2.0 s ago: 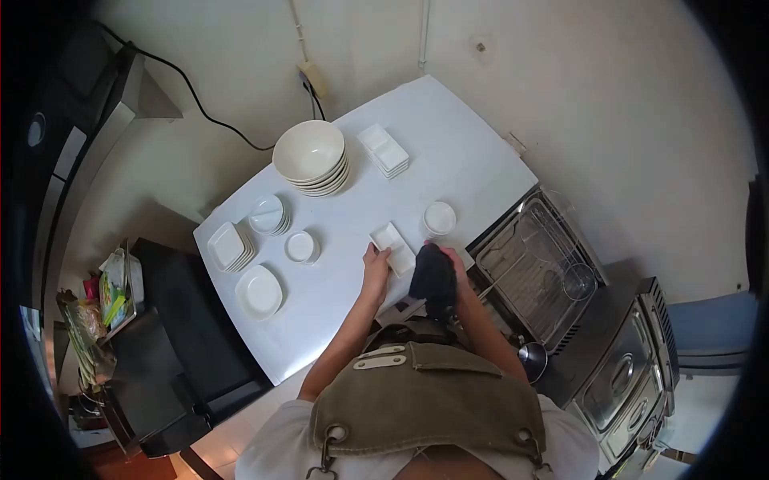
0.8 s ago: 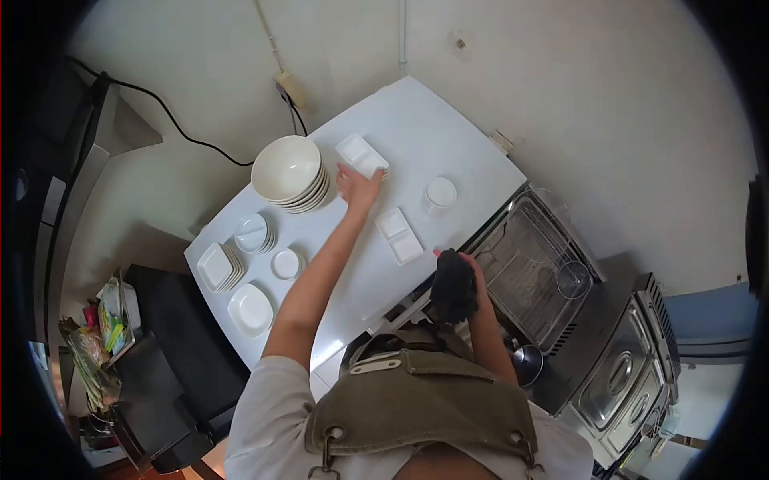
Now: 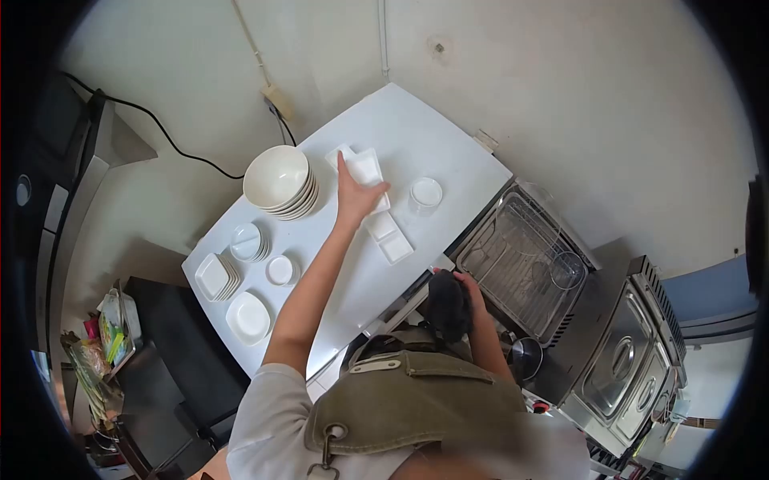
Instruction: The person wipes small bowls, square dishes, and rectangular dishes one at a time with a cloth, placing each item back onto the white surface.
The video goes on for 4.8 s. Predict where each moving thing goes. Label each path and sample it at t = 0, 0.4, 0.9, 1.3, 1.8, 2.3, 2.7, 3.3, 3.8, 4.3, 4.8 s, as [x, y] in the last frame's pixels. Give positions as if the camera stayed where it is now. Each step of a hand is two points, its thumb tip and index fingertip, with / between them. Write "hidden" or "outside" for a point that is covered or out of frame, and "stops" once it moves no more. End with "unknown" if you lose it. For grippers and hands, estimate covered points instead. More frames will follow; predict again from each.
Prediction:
dark cloth: [448, 305] [444, 306] [434, 308] [380, 281] [396, 266] [367, 306] [352, 330] [345, 340] [355, 292] [364, 282] [388, 280]
white rectangular divided dish: [368, 180] [357, 233] [352, 271] [366, 270] [377, 259] [353, 273] [336, 281] [325, 283] [353, 297] [356, 282] [362, 296]
left hand: [385, 181]/[334, 154] [367, 235]/[357, 213] [321, 252]/[350, 235] [334, 253]/[353, 229] [353, 244]/[370, 223] [331, 261]/[353, 229] [307, 263]/[333, 222] [294, 262]/[327, 237] [333, 266]/[370, 270] [332, 254]/[377, 262] [359, 275]/[372, 257]
right hand: [458, 272]/[436, 270] [452, 274]/[431, 274] [452, 279]/[431, 277] [374, 307]/[369, 293] [389, 287]/[388, 272] [365, 307]/[369, 296] [350, 304]/[344, 295] [351, 324]/[346, 309] [354, 299]/[354, 283] [356, 302]/[355, 290] [383, 283]/[391, 272]

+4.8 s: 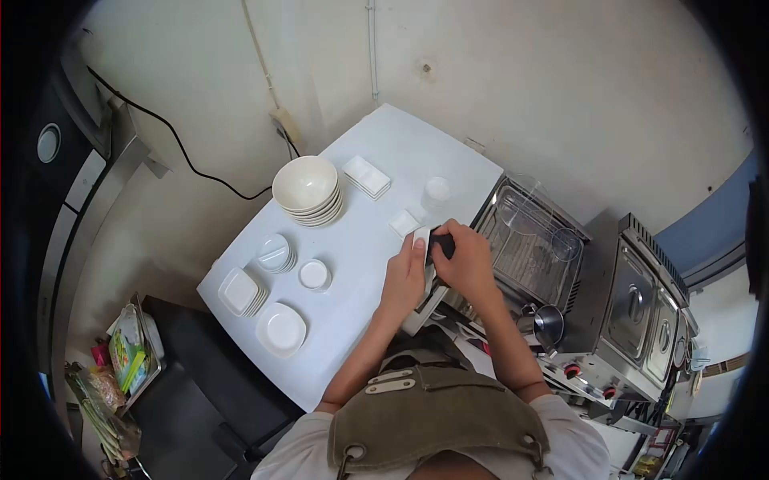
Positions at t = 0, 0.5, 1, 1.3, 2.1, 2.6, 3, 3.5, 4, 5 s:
dark cloth: [441, 244] [466, 263] [435, 322] [438, 329] [487, 330] [480, 322] [474, 328] [450, 243] [458, 250] [485, 348]
white rectangular divided dish: [424, 258] [408, 252] [430, 266] [443, 273] [431, 216] [432, 219] [430, 222] [429, 218] [415, 219] [421, 221]
left hand: [418, 241]/[421, 230] [367, 226]/[411, 220] [404, 248]/[418, 249] [419, 263]/[422, 254] [400, 202]/[399, 203] [400, 206]/[398, 208] [398, 209]/[395, 207] [427, 256]/[398, 212] [428, 252]/[392, 213] [380, 195]/[367, 199]
right hand: [437, 246]/[442, 236] [495, 237]/[480, 224] [441, 255]/[421, 272] [440, 272]/[436, 289] [503, 311]/[497, 315] [490, 303]/[487, 306] [484, 311]/[482, 310] [447, 252]/[450, 240] [425, 252]/[426, 245] [481, 327]/[479, 333]

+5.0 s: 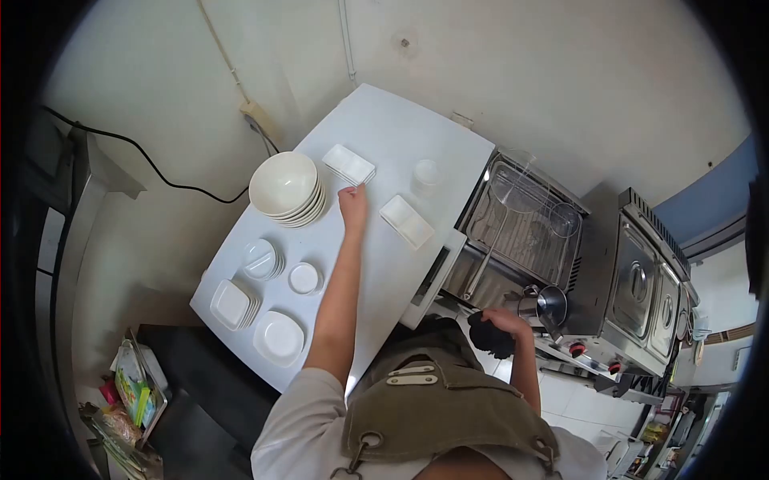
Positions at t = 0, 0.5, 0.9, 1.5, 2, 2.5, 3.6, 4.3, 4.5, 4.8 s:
dark cloth: [489, 336] [482, 343] [480, 337] [455, 320] [405, 269] [406, 271] [439, 246] [496, 274] [473, 315] [463, 313]
white rectangular divided dish: [348, 164] [350, 166] [354, 169] [368, 234] [401, 243] [408, 248] [420, 267] [442, 265] [465, 280] [445, 281]
left hand: [365, 185]/[353, 189] [354, 175]/[351, 182] [352, 173]/[355, 174] [339, 228]/[380, 225] [371, 246]/[387, 235] [392, 252]/[397, 263] [413, 257]/[414, 261] [416, 257]/[434, 248] [446, 276]/[445, 284] [425, 269]/[415, 261]
right hand: [483, 316]/[481, 321] [468, 320]/[467, 325] [468, 316]/[467, 320] [452, 297]/[446, 292] [409, 302]/[398, 275] [410, 284]/[413, 267] [430, 262]/[431, 248] [529, 247]/[509, 228] [503, 256]/[470, 244] [462, 285]/[454, 252]

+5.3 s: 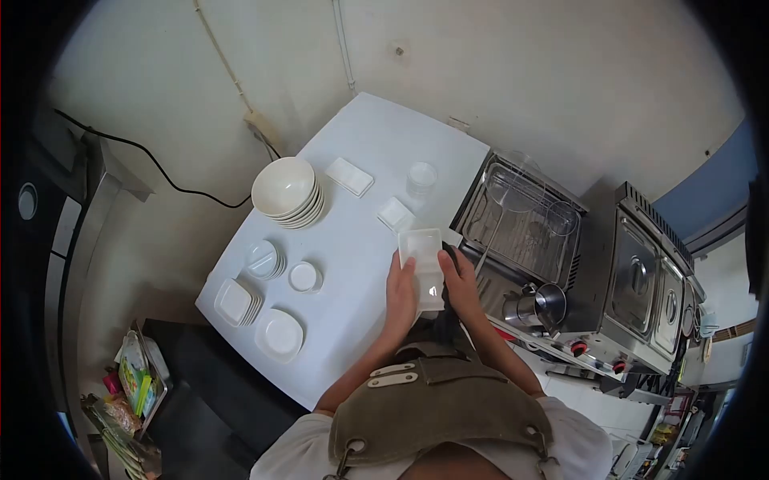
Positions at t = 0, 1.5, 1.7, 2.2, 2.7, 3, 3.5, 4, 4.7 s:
dark cloth: [448, 300] [466, 308] [466, 304] [466, 301] [464, 296] [465, 300] [462, 303] [453, 294] [404, 266]
white rectangular divided dish: [422, 269] [408, 214] stops
white rectangular divided dish: [350, 176] [350, 176] [350, 176] [350, 176] [350, 176] [353, 171] [349, 174] [381, 195] [394, 250]
left hand: [411, 260]/[414, 248] [400, 216]/[385, 216] [401, 217]/[386, 218] [401, 220]/[386, 219] [380, 205]/[356, 200] [374, 179]/[333, 170] [375, 182]/[335, 172] [386, 219]/[350, 190] [367, 243]/[400, 236]
right hand: [439, 252]/[432, 250] [476, 283]/[477, 284] [478, 278]/[477, 281] [478, 273]/[476, 275] [476, 267]/[474, 270] [477, 274]/[477, 275] [469, 281]/[473, 279] [459, 275]/[462, 272] [403, 285]/[398, 269]

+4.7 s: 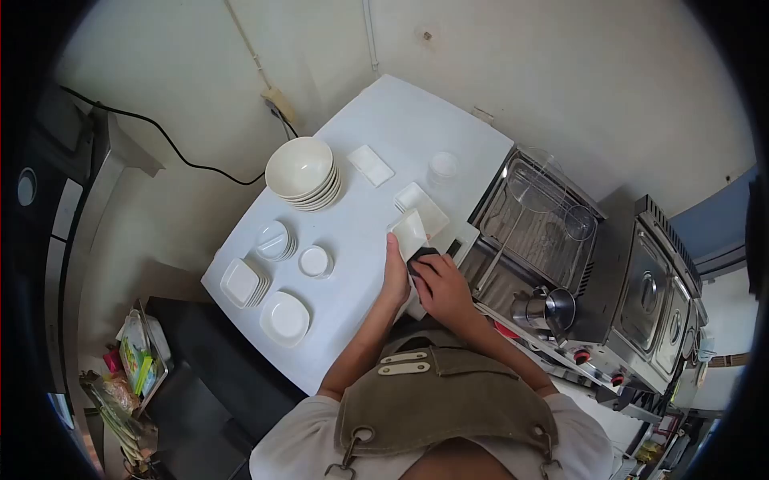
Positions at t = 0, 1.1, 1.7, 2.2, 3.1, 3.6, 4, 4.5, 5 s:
dark cloth: [421, 260] [421, 270] [427, 258] [427, 267] [434, 241] [439, 281] [462, 266] [443, 326] [467, 309]
white rectangular divided dish: [411, 242] [418, 246] [418, 240] [431, 239] [423, 250] [435, 260] [430, 270] [447, 281] [459, 263]
left hand: [385, 234]/[419, 228] [375, 226]/[429, 226] [385, 227]/[424, 227] [395, 217]/[429, 209] [401, 227]/[418, 218] [415, 231]/[443, 233] [416, 246]/[432, 247] [432, 247]/[447, 243] [438, 234]/[445, 241]
right hand: [418, 280]/[415, 263] [424, 288]/[423, 274] [423, 278]/[427, 256] [432, 284]/[431, 267] [436, 265]/[435, 241] [441, 265]/[438, 247] [470, 243]/[472, 232] [472, 254]/[444, 256] [471, 244]/[471, 253]

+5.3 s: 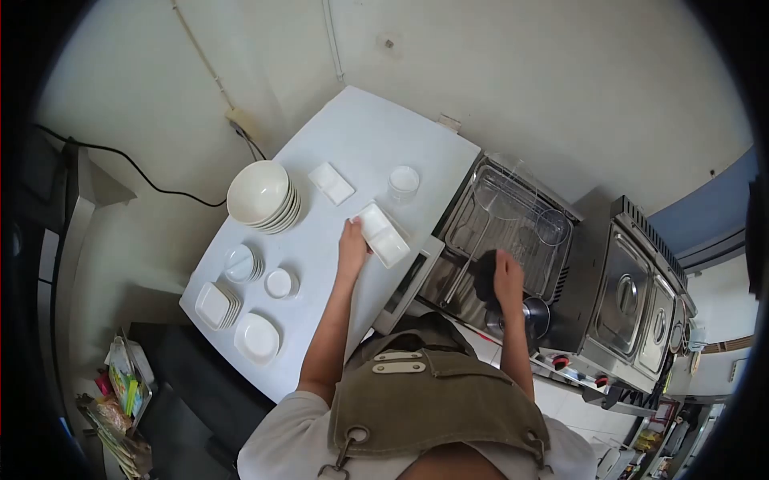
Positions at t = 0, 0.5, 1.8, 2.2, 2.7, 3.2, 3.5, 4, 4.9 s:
dark cloth: [485, 276] [482, 305] [438, 329] [430, 326] [405, 293] [372, 267] [373, 277] [372, 325] [365, 299]
white rectangular divided dish: [332, 182] [332, 182] [329, 182] [327, 179] [358, 267] [367, 286] [368, 296] [366, 303] [352, 303]
left hand: [355, 216]/[367, 226] [364, 206]/[365, 212] [350, 194]/[312, 182] [337, 189]/[306, 176] [307, 236]/[368, 223] [338, 258]/[381, 251] [338, 264]/[377, 257] [341, 285]/[380, 270] [320, 308]/[367, 259]
right hand: [500, 251]/[497, 258] [492, 279]/[491, 286] [445, 310]/[449, 314] [435, 306]/[440, 308] [427, 291]/[416, 270] [372, 295]/[361, 274] [378, 296]/[376, 277] [371, 315]/[370, 308] [375, 312]/[368, 288]

